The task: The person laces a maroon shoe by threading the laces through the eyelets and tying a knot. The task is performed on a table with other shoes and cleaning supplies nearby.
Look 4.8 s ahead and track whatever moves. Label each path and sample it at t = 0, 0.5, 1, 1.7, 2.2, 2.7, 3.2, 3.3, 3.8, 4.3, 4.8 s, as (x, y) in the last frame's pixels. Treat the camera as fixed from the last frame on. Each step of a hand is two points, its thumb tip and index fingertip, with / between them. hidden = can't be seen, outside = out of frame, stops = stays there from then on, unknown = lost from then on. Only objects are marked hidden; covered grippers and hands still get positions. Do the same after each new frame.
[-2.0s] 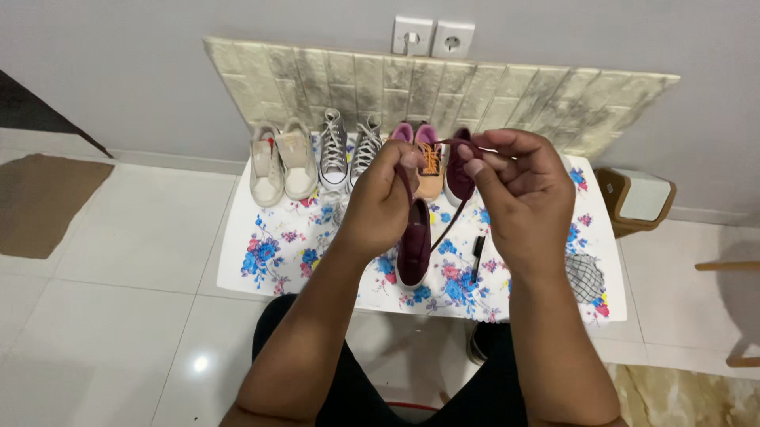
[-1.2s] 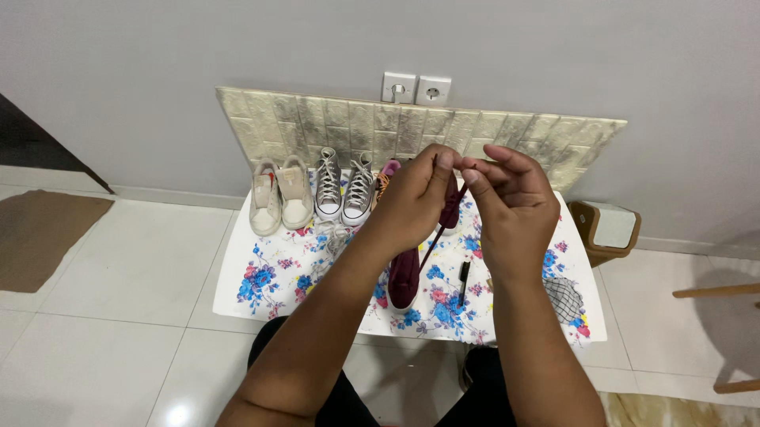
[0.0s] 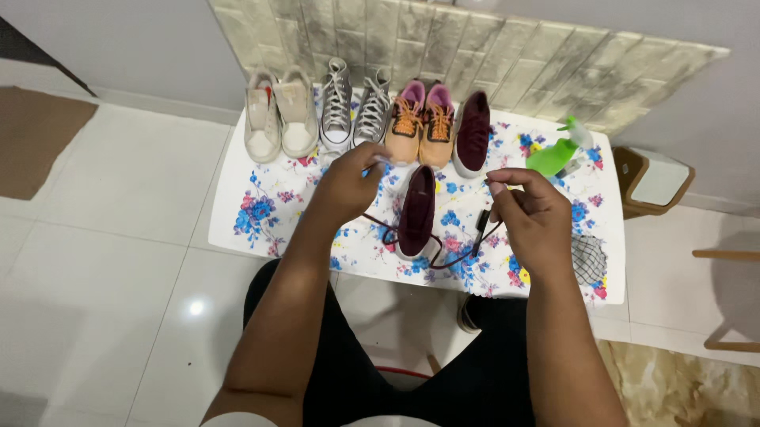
maroon sneaker: (416, 213) (419, 201) (419, 200) (419, 198) (418, 196) (415, 202) stops
maroon shoelace: (435, 251) (343, 238) (342, 239) (341, 238) (390, 223) (394, 217) (392, 215) (379, 208) (353, 205) (381, 207) (386, 217)
left hand: (381, 165)/(390, 153) (410, 230)/(396, 223) (399, 227)/(399, 227) (400, 225)/(401, 224) (383, 218)/(387, 218) (386, 210)/(396, 200) (372, 210)/(377, 212) (340, 195)/(344, 195) (398, 224)/(397, 224) (348, 189)/(346, 194) (373, 228)/(372, 218)
right hand: (497, 186)/(496, 178) (426, 219)/(427, 217) (410, 224)/(411, 220) (409, 224)/(409, 221) (413, 218)/(412, 215) (432, 207)/(435, 203) stops

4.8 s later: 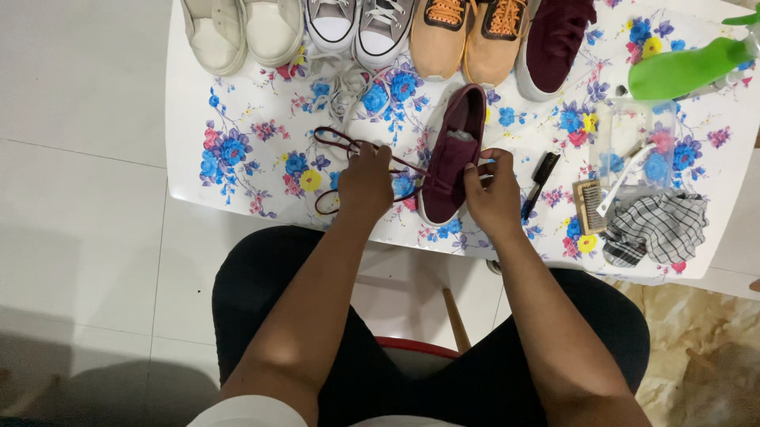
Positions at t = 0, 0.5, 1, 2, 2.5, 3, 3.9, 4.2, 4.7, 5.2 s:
maroon shoelace: (404, 164) (358, 148) (389, 156) (389, 154) (391, 154) (392, 152) (380, 151) (500, 175) (498, 163) (496, 179)
left hand: (385, 180)/(384, 165) (426, 165)/(434, 164) (455, 186)/(455, 188) (446, 191)/(452, 189) (443, 193)/(451, 190) (457, 185)/(459, 178) (449, 202)/(472, 162) (450, 206)/(470, 155) stops
right hand: (471, 167)/(481, 156) (453, 188)/(471, 179) (472, 186)/(467, 185) (469, 189)/(463, 181) (467, 189)/(463, 181) (485, 187)/(480, 183) (481, 175)/(480, 181) (584, 152)/(585, 162) (481, 175)/(479, 181) (562, 156)/(559, 167)

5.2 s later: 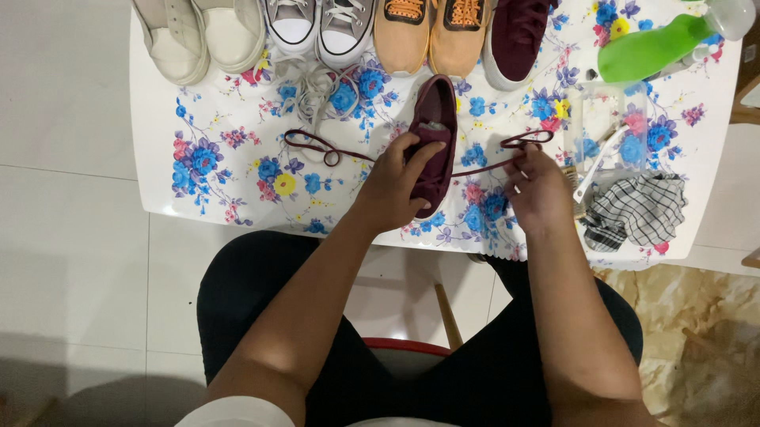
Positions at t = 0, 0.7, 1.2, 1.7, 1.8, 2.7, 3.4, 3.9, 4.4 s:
maroon shoelace: (469, 172) (497, 168) (474, 181) (414, 163) (413, 162) (412, 163) (412, 165) (410, 164) (395, 170)
left hand: (427, 203)/(439, 144) (405, 155)/(405, 160) (408, 162)/(406, 163) (405, 161)/(405, 160) (405, 161)/(406, 159) (404, 163)/(406, 158) (406, 164)/(405, 158) (405, 166)/(405, 159) (385, 158)/(392, 158)
right hand: (532, 145)/(529, 155) (749, 109)/(743, 107) (551, 122)/(530, 111) (423, 162)/(415, 153) (420, 162)/(419, 154) (423, 164)/(424, 159) (415, 166)/(418, 160) (414, 162)/(416, 157) (427, 152)/(426, 150)

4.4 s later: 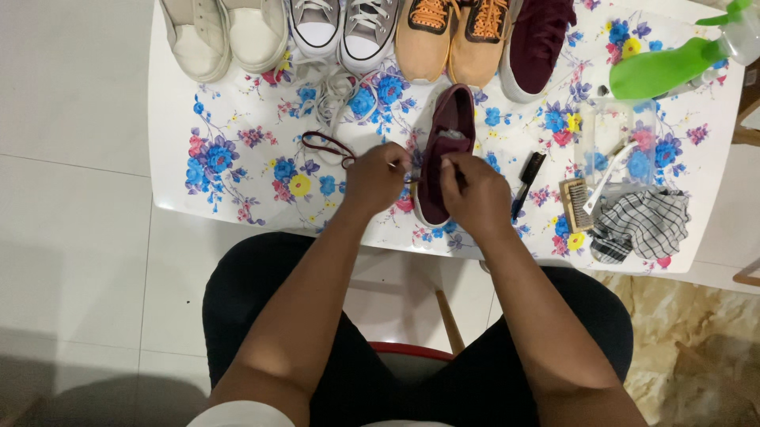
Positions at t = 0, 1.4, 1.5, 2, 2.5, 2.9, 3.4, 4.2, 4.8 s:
maroon shoelace: (412, 178) (406, 171) (409, 170) (405, 166) (395, 156) (398, 155) (375, 158) (452, 166) (458, 177)
left hand: (403, 166)/(410, 166) (398, 148)/(352, 152) (401, 155)/(368, 159) (400, 145)/(397, 149) (398, 179)/(392, 164) (386, 139)/(380, 135) (266, 79)/(270, 55) (403, 173)/(418, 173) (437, 166)/(453, 148)
right hand: (447, 161)/(446, 159) (469, 153)/(473, 148) (468, 153)/(473, 148) (468, 152)/(472, 148) (472, 154)/(470, 151) (477, 154)/(474, 149) (483, 155)/(474, 157) (543, 123)/(519, 116) (471, 186)/(474, 173)

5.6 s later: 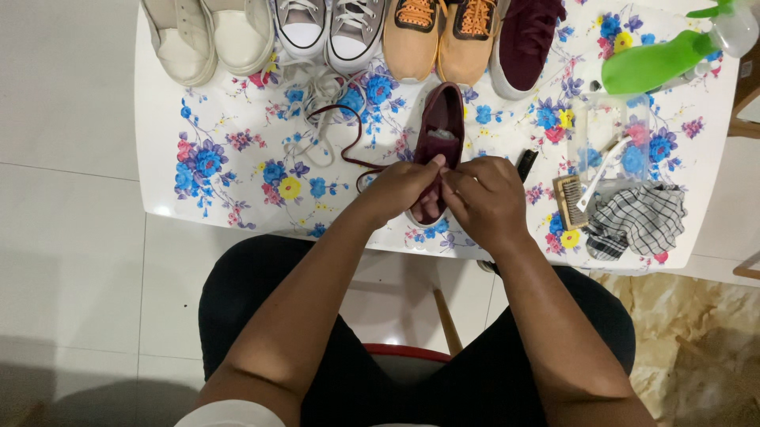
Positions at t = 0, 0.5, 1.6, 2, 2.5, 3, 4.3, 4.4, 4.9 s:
maroon shoelace: (362, 164) (363, 162) (363, 162) (359, 161) (360, 161) (361, 162) (470, 170) (469, 171) (460, 173)
left hand: (443, 158)/(442, 195) (441, 165)/(449, 171) (449, 170)/(451, 172) (452, 169)/(450, 173) (445, 169)/(443, 173) (442, 167)/(441, 172) (404, 181)/(413, 136) (405, 201)/(423, 130) (402, 196)/(429, 160)
right hand: (444, 173)/(445, 178) (483, 160)/(476, 159) (460, 178)/(458, 175) (460, 177)/(458, 176) (462, 178)/(457, 174) (449, 183)/(453, 176) (583, 139)/(575, 143) (573, 153)/(563, 154) (466, 170)/(467, 172)

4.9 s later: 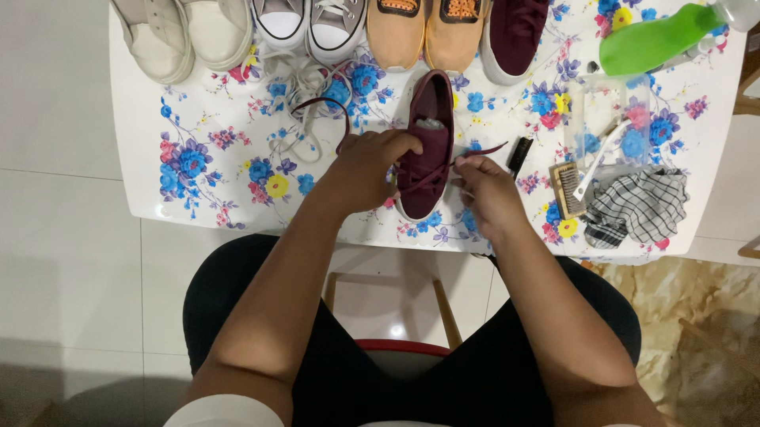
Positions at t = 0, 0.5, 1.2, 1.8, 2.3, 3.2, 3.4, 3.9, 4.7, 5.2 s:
maroon shoelace: (451, 165) (463, 160) (470, 153) (503, 150) (430, 166) (420, 157) (419, 156) stops
left hand: (392, 192)/(418, 153) (384, 181)/(413, 157) (395, 175)/(412, 159) (414, 148)/(410, 156) (415, 159)/(408, 149) (407, 155)/(413, 145) (408, 152)/(414, 142) (408, 158)/(412, 145) (404, 155)/(409, 149) (407, 152)/(410, 147)
right hand: (458, 162)/(459, 164) (459, 162)/(452, 172) (552, 115)/(540, 120) (756, 93)/(748, 78) (450, 142)/(438, 125) (431, 157)/(429, 160) stops

